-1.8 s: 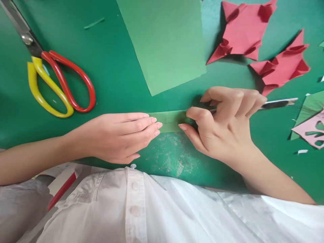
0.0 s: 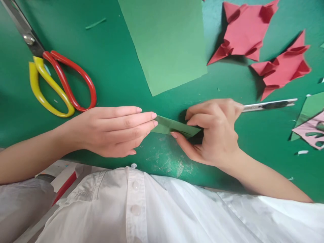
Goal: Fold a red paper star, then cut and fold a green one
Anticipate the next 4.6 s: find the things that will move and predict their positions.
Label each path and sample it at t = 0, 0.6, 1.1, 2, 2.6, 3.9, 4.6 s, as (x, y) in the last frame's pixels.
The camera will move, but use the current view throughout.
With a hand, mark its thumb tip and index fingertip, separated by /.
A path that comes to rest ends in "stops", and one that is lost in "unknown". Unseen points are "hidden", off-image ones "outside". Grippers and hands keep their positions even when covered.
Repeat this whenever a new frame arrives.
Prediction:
small folded green paper: (173, 127) (167, 124) (164, 120) (163, 119) (162, 117) stops
left hand: (137, 152)/(148, 129) (136, 133)/(155, 134) (142, 127)/(163, 115) (145, 149)/(164, 124) (136, 153)/(149, 135) (132, 147)/(147, 134) (135, 149)/(150, 135)
right hand: (173, 129)/(184, 124) (198, 139)/(173, 139) (174, 129)/(173, 132) (170, 141)/(166, 141) (168, 134)/(168, 136) (164, 121)/(165, 125) (164, 122)/(166, 125)

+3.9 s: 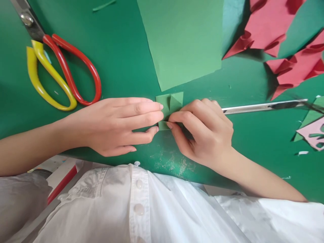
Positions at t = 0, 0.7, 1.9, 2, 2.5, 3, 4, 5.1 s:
small folded green paper: (169, 111) (169, 111) (169, 111) (169, 111) (169, 111) (168, 111) (168, 111) (179, 123)
left hand: (136, 144)/(152, 131) (139, 146)/(156, 132) (146, 153)/(166, 128) (147, 152)/(166, 128) (147, 154)/(166, 129) (148, 152)/(165, 128) (148, 150)/(160, 130) (148, 147)/(163, 136)
right hand: (171, 118)/(172, 122) (171, 119)/(172, 122) (173, 118)/(185, 123) (174, 118)/(185, 123) (178, 121)/(189, 125) (183, 121)/(186, 116) (187, 117)/(186, 119) (187, 118)/(191, 116)

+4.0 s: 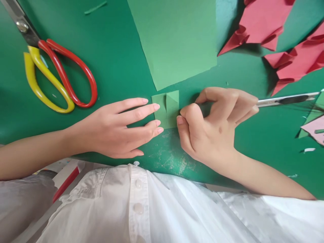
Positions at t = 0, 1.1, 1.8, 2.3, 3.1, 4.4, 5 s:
small folded green paper: (166, 110) (176, 122) (178, 109) (175, 108) (175, 117) (175, 114) (175, 114)
left hand: (146, 150)/(157, 130) (146, 147)/(160, 135) (150, 137)/(168, 122) (148, 139)/(162, 113) (145, 141)/(161, 125) (144, 135)/(160, 128) (145, 136)/(158, 125)
right hand: (184, 116)/(183, 117) (184, 117)/(187, 115) (192, 118)/(183, 116) (179, 130)/(174, 129) (177, 135)/(179, 135) (174, 111)/(177, 114) (173, 112)/(177, 114)

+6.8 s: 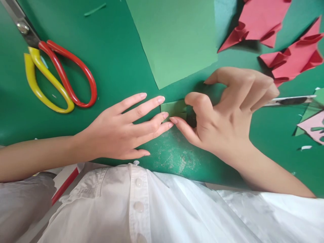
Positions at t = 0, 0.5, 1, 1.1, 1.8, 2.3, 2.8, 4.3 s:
small folded green paper: (174, 112) (174, 113) (173, 113) (174, 113) (172, 112) (157, 106) (149, 94) (160, 100)
left hand: (151, 150)/(171, 128) (147, 149)/(158, 130) (147, 149)/(158, 131) (147, 148)/(160, 133) (146, 132)/(167, 124) (155, 106)/(175, 84) (166, 87)/(154, 87) (153, 97)/(154, 102)
right hand: (166, 125)/(185, 101) (177, 124)/(185, 101) (183, 110)/(185, 99) (185, 107)/(185, 100) (176, 120)/(183, 121) (171, 125)/(172, 131) (151, 138)/(147, 142) (168, 99)/(181, 106)

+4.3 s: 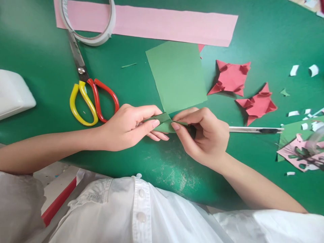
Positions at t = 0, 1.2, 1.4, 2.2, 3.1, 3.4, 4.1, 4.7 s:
small folded green paper: (167, 124) (168, 128) (170, 130) (177, 125) (179, 109) (179, 109) (177, 119) (169, 127)
left hand: (162, 121)/(163, 124) (163, 129)/(165, 130) (163, 133)/(152, 138) (164, 128)/(158, 134) (166, 119)/(142, 127) (165, 118)/(141, 125) (168, 116)/(150, 125) (165, 115)/(154, 105)
right hand: (173, 124)/(183, 130) (173, 123)/(174, 132) (172, 125)/(176, 134) (167, 126)/(185, 135) (181, 115)/(194, 130) (184, 117)/(196, 132) (177, 127)/(177, 116) (171, 133)/(155, 127)

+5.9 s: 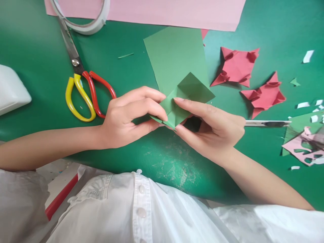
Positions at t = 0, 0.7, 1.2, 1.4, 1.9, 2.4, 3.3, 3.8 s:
small folded green paper: (181, 101) (187, 103) (185, 104) (187, 105) (186, 104) (181, 112) (179, 115) (178, 115)
left hand: (164, 118)/(164, 121) (163, 117)/(162, 120) (164, 117)/(166, 122) (162, 116)/(169, 119) (171, 124)/(159, 122) (167, 119)/(159, 120) (169, 114)/(164, 118) (168, 112)/(163, 118)
right hand: (173, 119)/(169, 103) (175, 116)/(178, 114) (173, 118)/(170, 118) (177, 114)/(173, 114) (176, 114)/(173, 117) (173, 121)/(195, 94) (168, 118)/(179, 121) (174, 115)/(185, 125)

